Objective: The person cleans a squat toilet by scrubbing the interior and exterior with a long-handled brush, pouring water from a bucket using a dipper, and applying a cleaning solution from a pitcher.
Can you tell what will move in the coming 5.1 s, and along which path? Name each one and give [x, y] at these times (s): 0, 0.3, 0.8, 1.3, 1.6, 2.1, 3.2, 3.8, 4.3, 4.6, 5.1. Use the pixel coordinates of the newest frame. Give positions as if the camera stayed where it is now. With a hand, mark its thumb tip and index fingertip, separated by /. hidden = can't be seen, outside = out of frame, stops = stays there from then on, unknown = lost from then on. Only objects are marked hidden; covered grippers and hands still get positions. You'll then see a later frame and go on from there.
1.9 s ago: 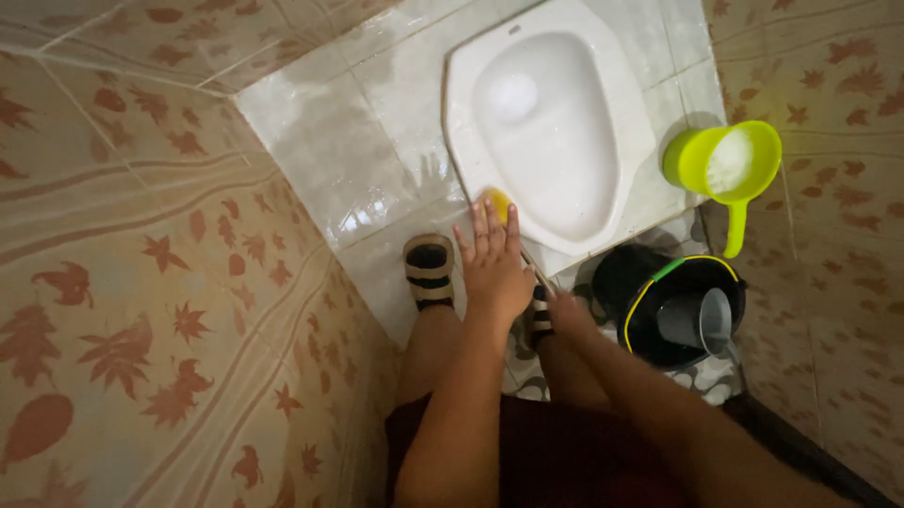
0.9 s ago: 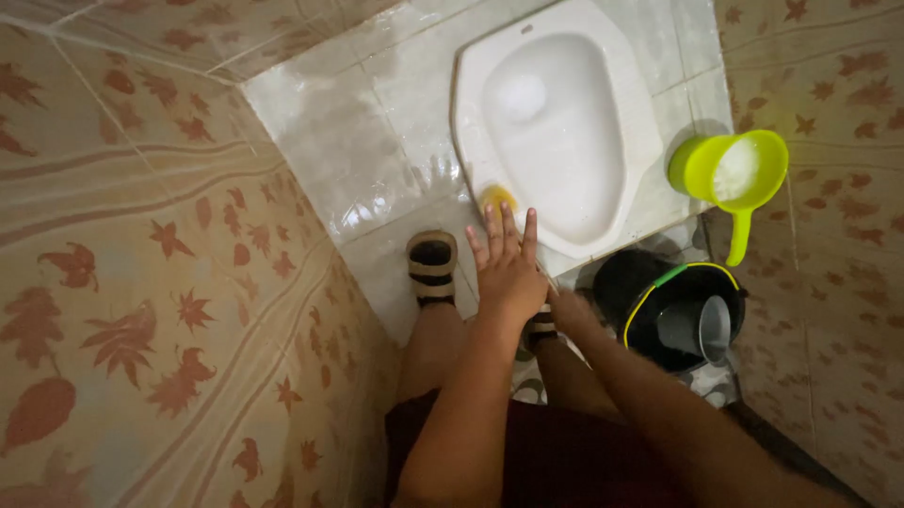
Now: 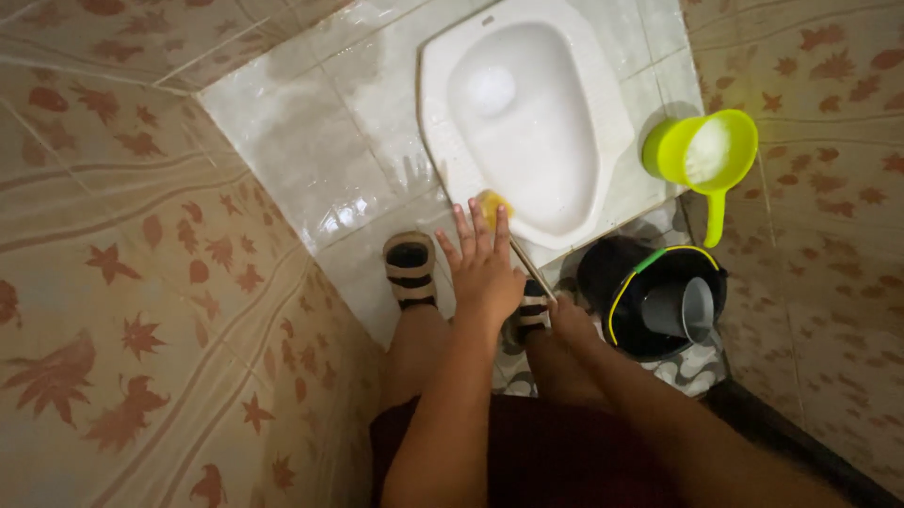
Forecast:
long-handled yellow toilet brush: [533, 268] [494, 197] [516, 198] [513, 195] [550, 251] [533, 270] [491, 210] [471, 160] [474, 155] [514, 269] [510, 291]
left hand: [520, 268]/[498, 206] [524, 272]/[504, 210] [527, 271]/[507, 209] [526, 272]/[504, 210] [521, 275]/[501, 212] [507, 265]/[476, 210] [510, 268]/[480, 210] [507, 267]/[478, 209] [506, 269]/[479, 212] [495, 270]/[465, 212] [475, 276]/[434, 217]
right hand: [539, 293]/[540, 285] [514, 271]/[517, 240] [535, 254]/[539, 247] [537, 248]/[536, 240] [566, 285]/[565, 276] [544, 295]/[548, 291] [510, 253]/[508, 238] [477, 215]/[487, 205] [485, 205]/[491, 204] [524, 315]/[523, 295] [522, 313]/[523, 304]

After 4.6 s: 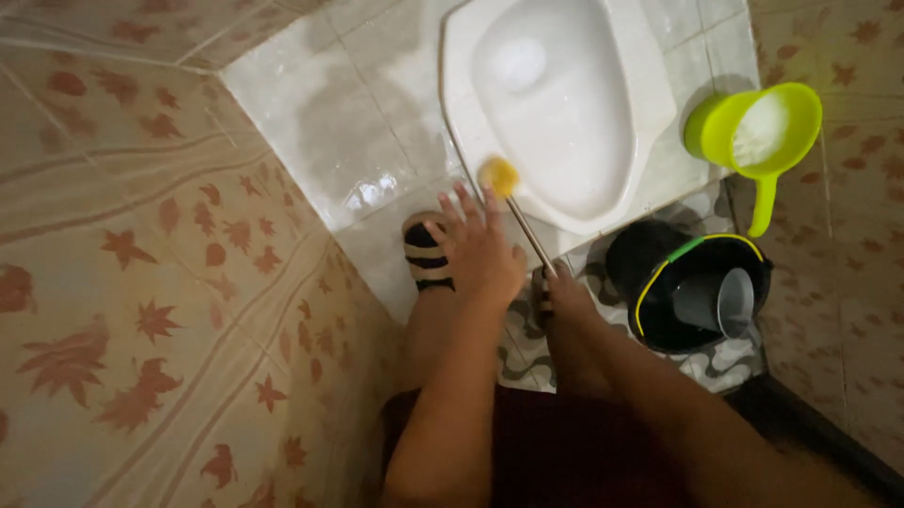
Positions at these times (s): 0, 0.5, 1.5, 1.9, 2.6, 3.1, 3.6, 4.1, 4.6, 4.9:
long-handled yellow toilet brush: [537, 246] [532, 267] [530, 256] [546, 276] [508, 224] [564, 282] [557, 280] [542, 285] [535, 282] [554, 288]
left hand: [513, 249]/[483, 186] [491, 254]/[449, 191] [506, 278]/[475, 196] [510, 282]/[480, 200] [517, 282]/[490, 200] [521, 281]/[503, 201] [537, 326]/[518, 247] [519, 324]/[496, 251] [525, 314]/[517, 243] [523, 316]/[514, 243]
right hand: [545, 293]/[545, 273] [543, 290]/[544, 281] [544, 288]/[545, 281] [553, 305]/[549, 292] [525, 260]/[525, 254] [575, 321]/[576, 311] [546, 315]/[548, 315] [528, 332]/[532, 325] [521, 326]/[528, 321] [548, 334]/[552, 331]

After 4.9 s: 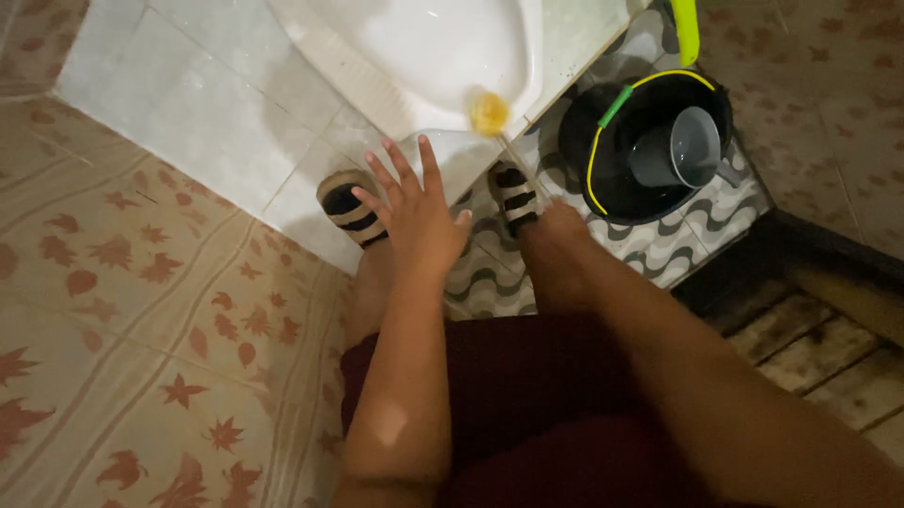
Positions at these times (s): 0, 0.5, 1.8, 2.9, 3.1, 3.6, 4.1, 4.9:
long-handled yellow toilet brush: [530, 175] [532, 177] [496, 168] [525, 176] [554, 187] [561, 184] [551, 162] [554, 150]
left hand: [468, 217]/[418, 139] [465, 216]/[417, 138] [471, 219]/[429, 138] [476, 224]/[433, 141] [475, 223]/[435, 140] [478, 226]/[444, 144] [482, 229]/[452, 146] [486, 231]/[459, 147]
right hand: [539, 226]/[543, 220] [552, 208]/[558, 209] [528, 192]/[534, 192] [551, 198]/[558, 197] [563, 209]/[574, 207] [572, 213]/[582, 217] [558, 199]/[568, 204] [564, 182]/[574, 191]

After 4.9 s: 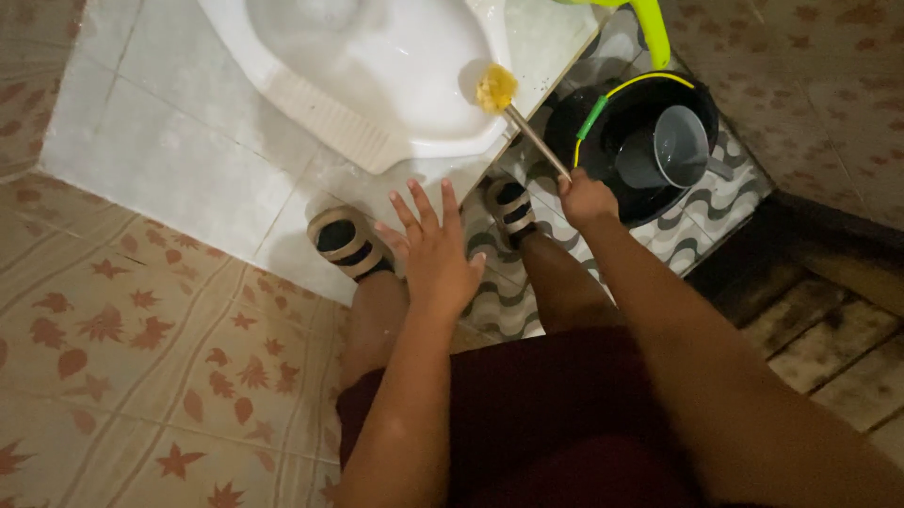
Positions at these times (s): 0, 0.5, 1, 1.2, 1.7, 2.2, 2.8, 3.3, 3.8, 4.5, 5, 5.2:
long-handled yellow toilet brush: [548, 154] [542, 180] [509, 196] [544, 173] [532, 184] [515, 186] [472, 197] [530, 84] [543, 87] [557, 170] [549, 159] [541, 97]
left hand: [483, 258]/[443, 182] [487, 255]/[449, 178] [483, 252]/[447, 176] [481, 253]/[440, 177] [474, 248]/[428, 173] [468, 245]/[419, 173] [473, 249]/[429, 176] stops
right hand: [562, 185]/[575, 192] [555, 208]/[567, 211] [531, 217]/[538, 218] [554, 211]/[565, 208] [522, 236]/[534, 229] [514, 235]/[514, 220] [490, 242]/[489, 230] [547, 121]/[562, 126] [549, 132]/[559, 141] [559, 190]/[564, 185] [553, 180]/[563, 189] [546, 142]/[552, 141]

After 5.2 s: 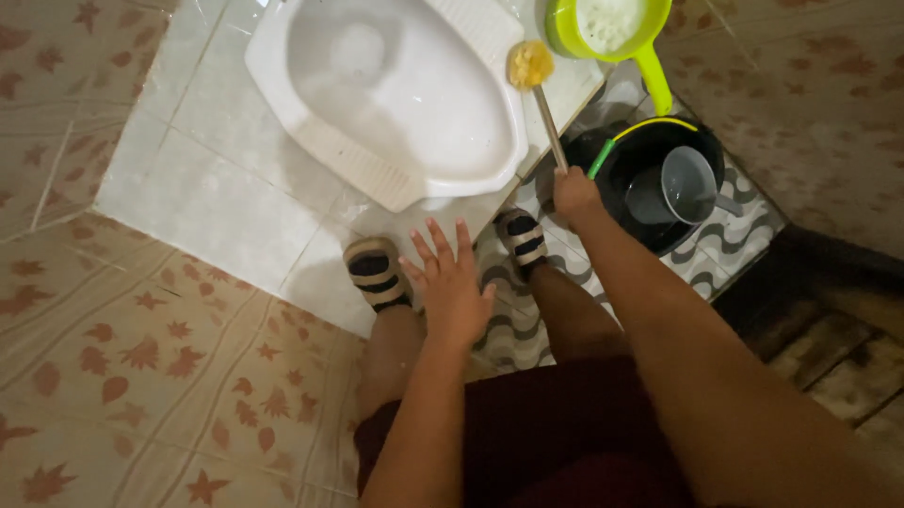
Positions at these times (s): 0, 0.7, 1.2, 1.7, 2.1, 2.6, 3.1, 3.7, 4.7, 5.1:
long-handled yellow toilet brush: [555, 144] [566, 206] [568, 200] [584, 207] [552, 216] [563, 163] [563, 173] [559, 218] [567, 211] [579, 227]
left hand: [492, 287]/[458, 220] [492, 281]/[455, 215] [489, 281]/[451, 215] [492, 280]/[454, 214] [491, 285]/[455, 217] [496, 281]/[462, 212] [496, 284]/[463, 219] [520, 264]/[503, 196] [524, 264]/[507, 193] [527, 263]/[509, 190]
right hand: [560, 185]/[566, 184] [577, 232]/[589, 233] [575, 222]/[590, 223] [586, 231]/[587, 226] [561, 233]/[569, 232] [567, 186]/[578, 191] [565, 204]/[572, 200] [560, 239]/[564, 240] [560, 226]/[561, 224] [574, 254]/[576, 250]

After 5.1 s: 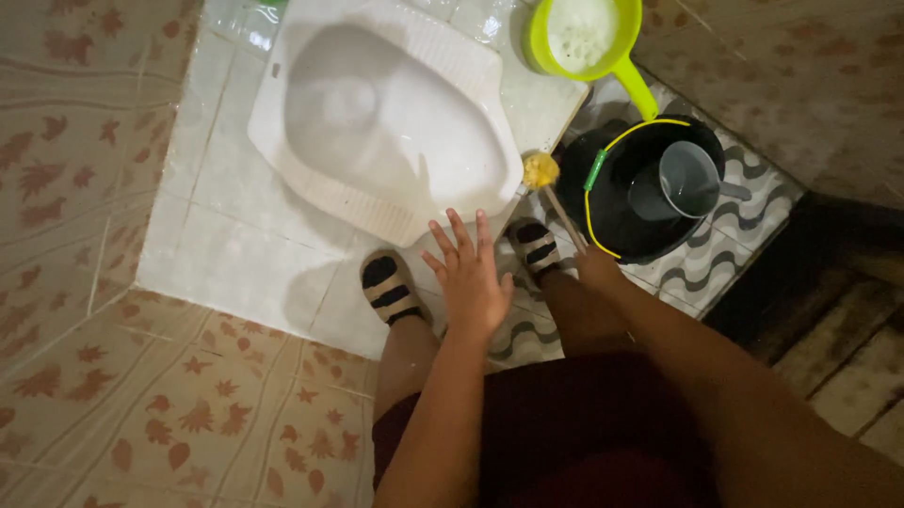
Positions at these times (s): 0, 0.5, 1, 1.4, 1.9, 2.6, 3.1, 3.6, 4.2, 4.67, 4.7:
long-handled yellow toilet brush: [573, 231] [566, 215] [581, 234] [573, 246] [573, 215] [571, 138] [461, 225] [449, 213] [429, 189] [414, 187] [415, 186]
left hand: [511, 280]/[480, 214] [508, 279]/[479, 215] [507, 280]/[477, 215] [504, 281]/[472, 216] [505, 275]/[470, 214] [501, 279]/[465, 215] [500, 270]/[464, 208] [441, 265]/[389, 229] [418, 275]/[356, 247] stops
right hand: [573, 258]/[574, 254] [567, 245]/[569, 241] [588, 255]/[600, 251] [579, 251]/[591, 246] [581, 216]/[593, 211] [574, 159]/[591, 150] [482, 243]/[493, 232] [459, 237]/[468, 216] [450, 228]/[453, 197] [439, 228]/[443, 204] [440, 222]/[440, 204]

